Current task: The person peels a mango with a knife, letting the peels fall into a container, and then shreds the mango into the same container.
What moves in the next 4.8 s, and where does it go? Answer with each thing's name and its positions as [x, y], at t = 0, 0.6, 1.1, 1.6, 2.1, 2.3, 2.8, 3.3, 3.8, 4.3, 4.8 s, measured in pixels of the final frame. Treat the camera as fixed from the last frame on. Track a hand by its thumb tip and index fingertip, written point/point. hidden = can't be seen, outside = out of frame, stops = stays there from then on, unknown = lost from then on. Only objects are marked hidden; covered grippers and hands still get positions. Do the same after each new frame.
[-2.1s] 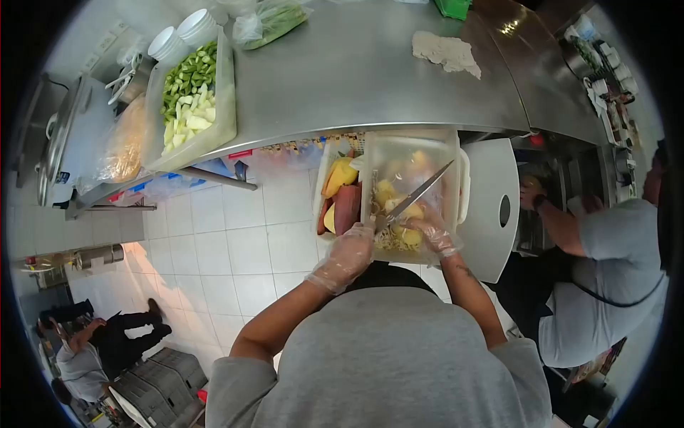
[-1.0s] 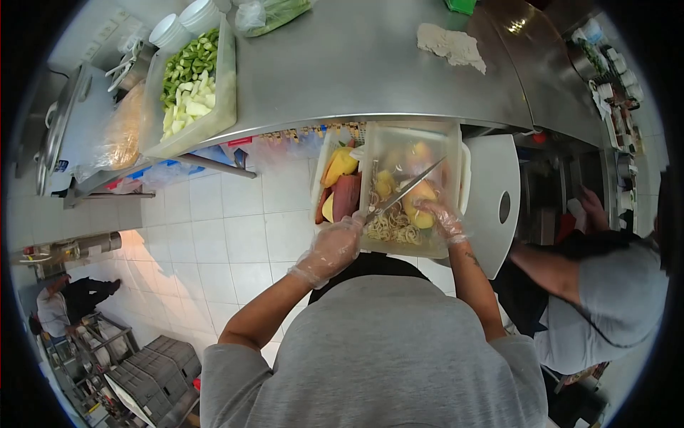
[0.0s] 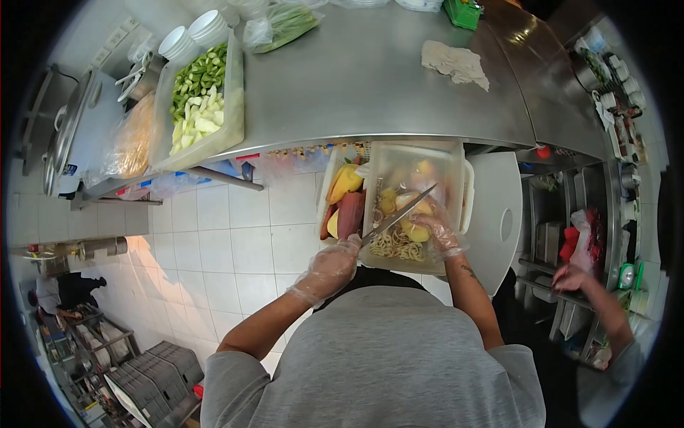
long kitchen knife: [389, 221] [415, 210] [427, 207] [424, 200] [422, 215] [417, 218] [420, 219] [435, 212] [431, 219] [419, 223] [435, 197]
peeled yellow mango: [414, 217] [423, 221] [429, 227] [422, 233] [435, 225] [435, 225] [436, 227] [437, 231] [447, 228] [439, 228] [428, 236]
left hand: [352, 254]/[352, 246] [376, 240]/[378, 232] [386, 233]/[390, 226] [387, 227]/[390, 219] [374, 243]/[379, 232] [371, 246]/[374, 236] [374, 245]/[378, 236] [391, 236]/[396, 227] [382, 244]/[387, 235] [372, 249]/[377, 240] [402, 228]/[404, 219]
right hand: [415, 217]/[415, 195] [425, 219]/[425, 201] [433, 225]/[430, 208] [424, 231]/[425, 212] [436, 226]/[435, 209] [437, 224]/[435, 206] [442, 227]/[440, 209] [437, 234]/[433, 214] [447, 229]/[446, 206] [443, 226]/[439, 206] [428, 240]/[428, 216]

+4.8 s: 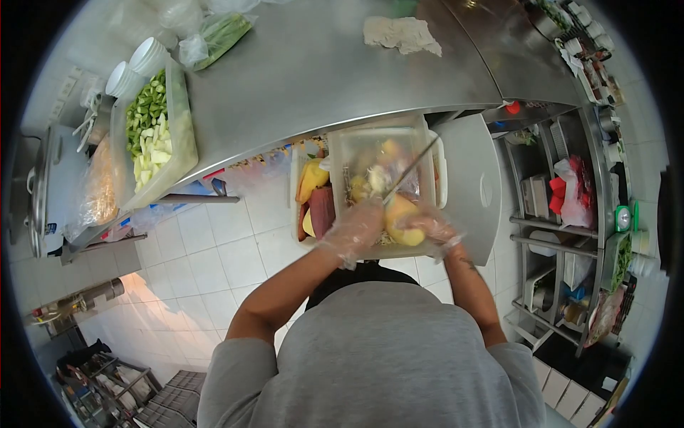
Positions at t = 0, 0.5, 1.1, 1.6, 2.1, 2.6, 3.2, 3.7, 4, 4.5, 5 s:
long kitchen knife: [402, 178] [389, 180] [390, 183] [393, 198] [387, 207] [399, 195] [393, 208] [388, 212] [387, 218] [403, 204] [399, 211]
peeled yellow mango: [403, 219] [406, 204] [402, 211] [404, 199] [403, 200] [404, 208] [409, 201] [409, 202] [407, 205] [408, 210] [413, 212]
left hand: [372, 217]/[374, 206] [385, 218]/[378, 199] [376, 216]/[373, 203] [349, 237]/[354, 219] [345, 247]/[350, 232] [364, 233]/[366, 226] [350, 251]/[357, 236] [348, 254]/[353, 240] [347, 257]/[351, 246] [368, 239]/[368, 236] [356, 250]/[360, 239]
right hand: [403, 223]/[400, 198] [431, 205]/[416, 189] [401, 221]/[400, 188] [394, 217]/[403, 183] [392, 217]/[401, 186] [387, 228]/[393, 199] [399, 218]/[407, 190] [398, 221]/[409, 187] [399, 223]/[409, 189] [397, 227]/[404, 196] [400, 231]/[417, 194]

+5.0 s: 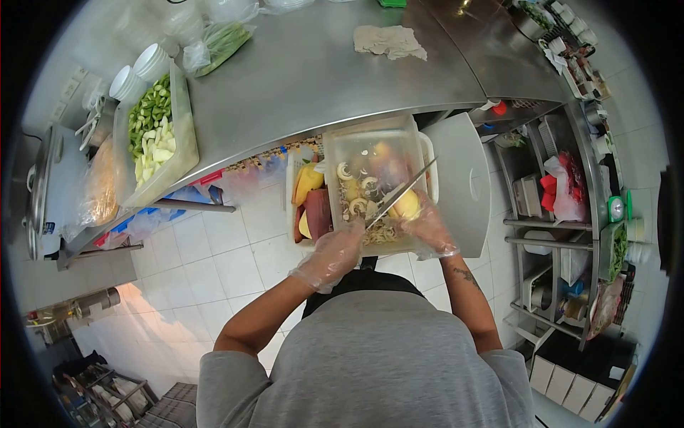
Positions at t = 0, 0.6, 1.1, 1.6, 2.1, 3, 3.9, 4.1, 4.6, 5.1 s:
long kitchen knife: [391, 202] [379, 211] [389, 192] [374, 191] [385, 202] [379, 203] [390, 191] [397, 189] [380, 189] [369, 169]
peeled yellow mango: [405, 204] [399, 198] [398, 198] [401, 199] [405, 193] [401, 193] [398, 200] [403, 199] [391, 207] [391, 204]
left hand: [351, 241]/[355, 231] [338, 251]/[346, 236] [355, 226]/[355, 221] [355, 217]/[355, 208] [342, 242]/[349, 226] [340, 244]/[345, 235] [359, 228]/[358, 221] [366, 224]/[364, 220] [366, 216]/[365, 207] [378, 208]/[376, 191]
right hand: [394, 223]/[408, 189] [389, 216]/[397, 187] [389, 214]/[398, 187] [390, 216]/[398, 187] [396, 208]/[407, 182] [393, 209]/[401, 181] [390, 215]/[399, 185] [393, 215]/[403, 185] [386, 227]/[393, 192] [408, 192]/[394, 184]

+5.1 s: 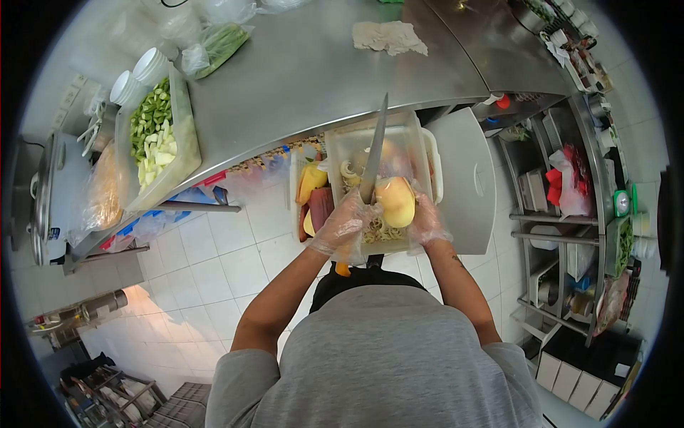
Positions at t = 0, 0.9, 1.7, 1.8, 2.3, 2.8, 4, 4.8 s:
long kitchen knife: [372, 167] [381, 197] [382, 195] [385, 190] [398, 182] [385, 170] [378, 194] [370, 186]
left hand: [381, 206]/[379, 189] [343, 236]/[348, 225] [345, 234]/[346, 227] [349, 228]/[350, 223] [365, 219]/[365, 212] [364, 208]/[360, 200] [339, 236]/[344, 226] [349, 215]/[348, 209]

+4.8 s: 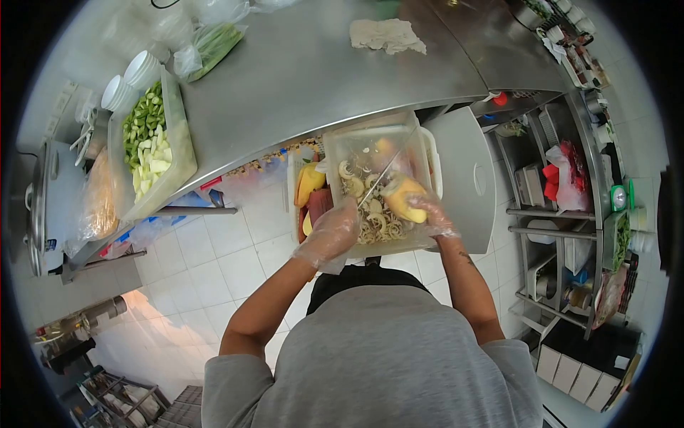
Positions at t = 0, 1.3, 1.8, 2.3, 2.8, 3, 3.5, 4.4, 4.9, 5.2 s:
long kitchen knife: [371, 189] [384, 197] [379, 187] [377, 187] [388, 200] [387, 204] [392, 182] [379, 196] [384, 197] [389, 195]
peeled yellow mango: [406, 200] [407, 196] [413, 196] [397, 199] [399, 197] [399, 200] [395, 208] [406, 199] stops
left hand: [350, 219]/[349, 213] [348, 238]/[348, 230] [363, 221]/[362, 212] [351, 226]/[350, 218] [345, 240]/[348, 232] [344, 243]/[347, 235] [366, 222]/[362, 214] [367, 228]/[362, 218] [359, 230]/[364, 224] [354, 236]/[356, 227]
right hand: [407, 201]/[404, 185] [409, 193]/[405, 180] [424, 190]/[415, 182] [397, 208]/[396, 181] [395, 204]/[395, 181] [397, 207]/[398, 181] [387, 219]/[392, 191] [421, 183]/[409, 184] [417, 191]/[404, 183] [404, 205]/[397, 185]

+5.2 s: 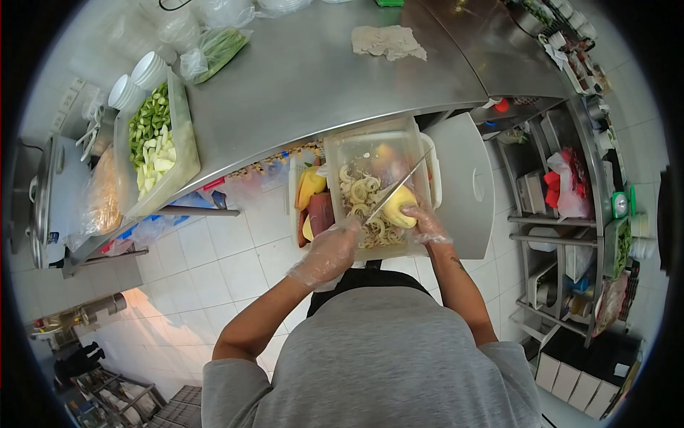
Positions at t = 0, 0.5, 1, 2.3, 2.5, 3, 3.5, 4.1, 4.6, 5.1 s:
long kitchen knife: [387, 198] [382, 203] [383, 187] [386, 179] [388, 192] [382, 198] [391, 185] [387, 201] [390, 178] [390, 196]
peeled yellow mango: [400, 207] [397, 204] [405, 201] [407, 196] [417, 194] [409, 192] [406, 194] [413, 191] [397, 203] [402, 201]
left hand: [352, 238]/[353, 229] [343, 247]/[348, 237] [350, 223]/[352, 216] [361, 214]/[360, 206] [357, 226]/[359, 219] [340, 237]/[347, 227] [355, 228]/[357, 222] [345, 241]/[352, 228] [360, 217]/[362, 209] [350, 237]/[352, 227]
right hand: [402, 208]/[396, 189] [403, 205]/[394, 190] [414, 201]/[403, 191] [413, 200]/[405, 183] [432, 186]/[418, 179] [420, 182]/[404, 179] [416, 185]/[403, 179] [427, 180]/[412, 175] [409, 191]/[395, 187] [402, 210]/[400, 181]

